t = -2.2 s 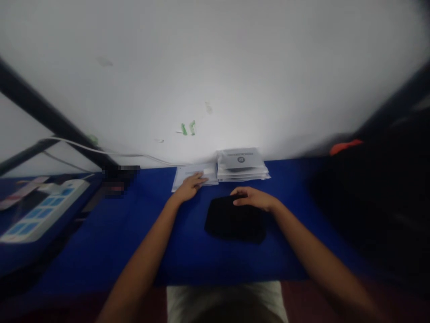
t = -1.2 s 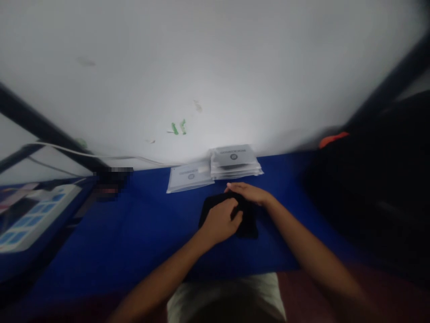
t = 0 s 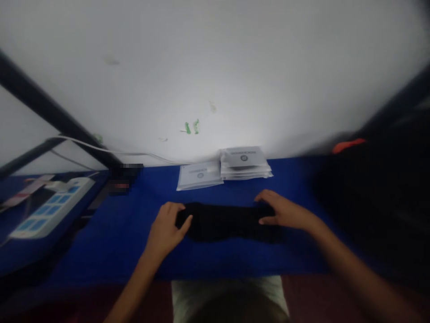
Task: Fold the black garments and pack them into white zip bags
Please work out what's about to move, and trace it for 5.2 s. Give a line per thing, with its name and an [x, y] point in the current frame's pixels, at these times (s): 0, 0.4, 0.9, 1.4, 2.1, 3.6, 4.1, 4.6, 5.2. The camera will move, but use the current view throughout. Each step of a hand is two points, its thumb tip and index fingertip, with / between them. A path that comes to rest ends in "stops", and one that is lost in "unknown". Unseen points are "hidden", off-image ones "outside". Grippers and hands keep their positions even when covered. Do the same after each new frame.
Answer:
black garment: [228, 223] [234, 223] [234, 210] [233, 208] [203, 231] stops
white Rockbros zip bag: [244, 158] [244, 158] [244, 158] [244, 158] [244, 158] [243, 230] [239, 239] [213, 214] [222, 221]
left hand: [190, 217]/[186, 211] [216, 211]/[221, 210] [211, 202]/[208, 197] [209, 229]/[208, 227] [204, 199]/[200, 197] [198, 202]/[199, 200] [236, 195]/[231, 203] [207, 178]/[202, 186] [214, 183]/[210, 191]
right hand: [262, 222]/[255, 204] [273, 214]/[268, 212] [257, 199]/[256, 194] [275, 209]/[276, 209] [253, 185]/[253, 188] [240, 197]/[238, 200] [236, 193]/[240, 201] [236, 210]/[243, 215] [235, 207]/[232, 205]

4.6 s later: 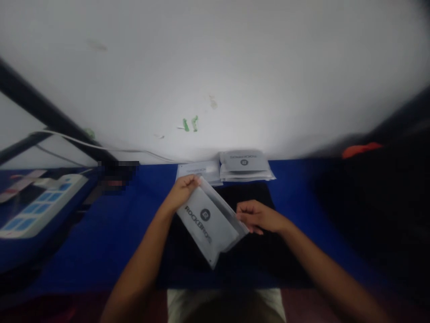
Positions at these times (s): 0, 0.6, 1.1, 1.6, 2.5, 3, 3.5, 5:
black garment: hidden hidden hidden [254, 199] [239, 210] [237, 219] [242, 224] [228, 230]
white Rockbros zip bag: [210, 222] [219, 230] [233, 230] [242, 182] [193, 169] [200, 171] stops
left hand: [204, 181]/[200, 189] [213, 186]/[207, 194] [219, 187]/[215, 191] [217, 189]/[211, 195] [172, 174]/[172, 180] [182, 176]/[175, 174] [235, 217]/[236, 207] [170, 216]/[170, 215]
right hand: [235, 217]/[242, 222] [234, 215]/[231, 212] [237, 228]/[234, 224] [254, 185]/[253, 182] [250, 214]/[244, 206] [245, 221]/[237, 212] [252, 212]/[243, 203] [261, 218]/[255, 205]

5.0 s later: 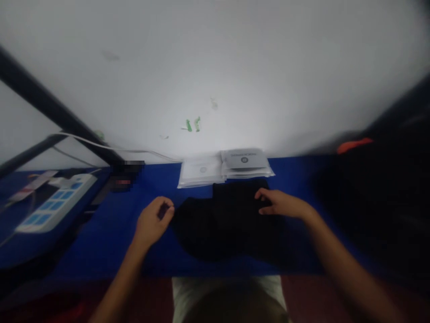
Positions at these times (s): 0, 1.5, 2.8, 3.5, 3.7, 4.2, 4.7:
white Rockbros zip bag: [245, 160] [245, 160] [245, 160] [249, 175] [253, 232] [234, 240] [209, 210]
left hand: [176, 210]/[176, 209] [202, 243]/[203, 240] [193, 202]/[190, 194] [204, 169]/[206, 173] [218, 179]/[222, 189] [227, 196]/[222, 205] [198, 176]/[196, 183]
right hand: [261, 212]/[255, 199] [269, 230]/[268, 226] [266, 172]/[270, 175] [272, 151]/[266, 156] [241, 180]/[242, 185] [229, 192]/[234, 202] [242, 204]/[248, 211]

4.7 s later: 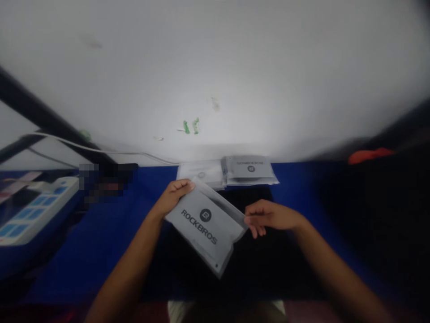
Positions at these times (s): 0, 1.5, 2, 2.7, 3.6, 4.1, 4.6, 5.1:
black garment: hidden [241, 201] [239, 215] [239, 223] [253, 232] [230, 236] [236, 235] [234, 229]
white Rockbros zip bag: [207, 224] [224, 179] [199, 170] [201, 177] stops
left hand: [196, 186]/[192, 193] [201, 185]/[201, 187] [180, 176]/[179, 180] [220, 208]/[221, 201] [254, 232]/[252, 234] [164, 237]/[163, 236] [210, 242]/[217, 234] [212, 200]/[206, 200]
right hand: [244, 220]/[251, 228] [245, 194]/[244, 187] [247, 209]/[242, 195] [251, 221]/[242, 207] [267, 213]/[259, 214] [272, 231]/[265, 217] [276, 249]/[264, 233] [267, 194]/[266, 193]

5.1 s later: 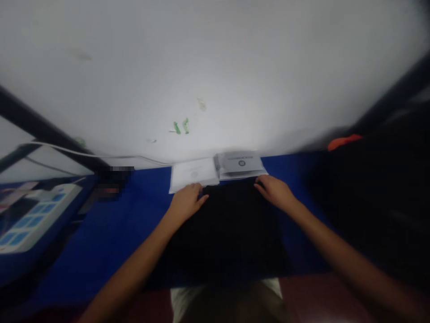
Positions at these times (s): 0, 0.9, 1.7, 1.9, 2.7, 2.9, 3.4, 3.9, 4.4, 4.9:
black garment: [228, 220] [231, 243] [226, 233] stops
white Rockbros zip bag: [241, 162] [241, 162] [241, 162] [241, 162] [250, 153] [246, 173] [234, 249] [204, 219] [212, 228] [221, 205]
left hand: [206, 195]/[201, 195] [194, 268]/[198, 265] [191, 219]/[186, 221] [198, 216]/[193, 217] [200, 212]/[196, 213] [201, 202]/[197, 207] [220, 201]/[216, 211] [193, 185]/[191, 194] [199, 189]/[196, 198] [189, 182]/[195, 188]
right hand: [257, 185]/[257, 184] [278, 267]/[273, 257] [261, 171]/[264, 175] [261, 171]/[263, 174] [275, 155]/[275, 154] [274, 156]/[269, 153] [221, 197]/[226, 203] [233, 208]/[238, 217] [229, 211]/[223, 207] [229, 207]/[228, 207]

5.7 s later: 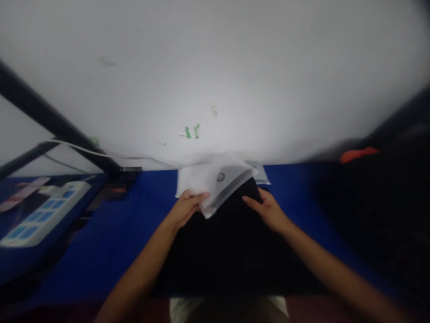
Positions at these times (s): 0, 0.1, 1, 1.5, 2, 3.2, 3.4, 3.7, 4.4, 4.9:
black garment: [239, 201] [237, 206] [245, 225] [251, 231] [234, 229] [235, 231] [234, 233] [233, 234] [233, 234] [232, 240]
white Rockbros zip bag: [220, 181] [212, 175] [201, 178] stops
left hand: [207, 193]/[208, 190] [199, 184]/[199, 184] [240, 221]/[237, 210] [279, 239]/[268, 221] [194, 221]/[199, 221] [217, 215]/[216, 218] [214, 201]/[207, 208] [214, 199]/[207, 205] [213, 199]/[205, 199] [199, 231]/[198, 230]
right hand: [244, 199]/[240, 193] [245, 205]/[242, 198] [259, 219]/[254, 210] [266, 210]/[262, 205] [267, 226]/[262, 209] [275, 234]/[274, 235] [270, 234]/[266, 223] [267, 223]/[267, 219] [265, 193]/[265, 193] [265, 228]/[262, 221]

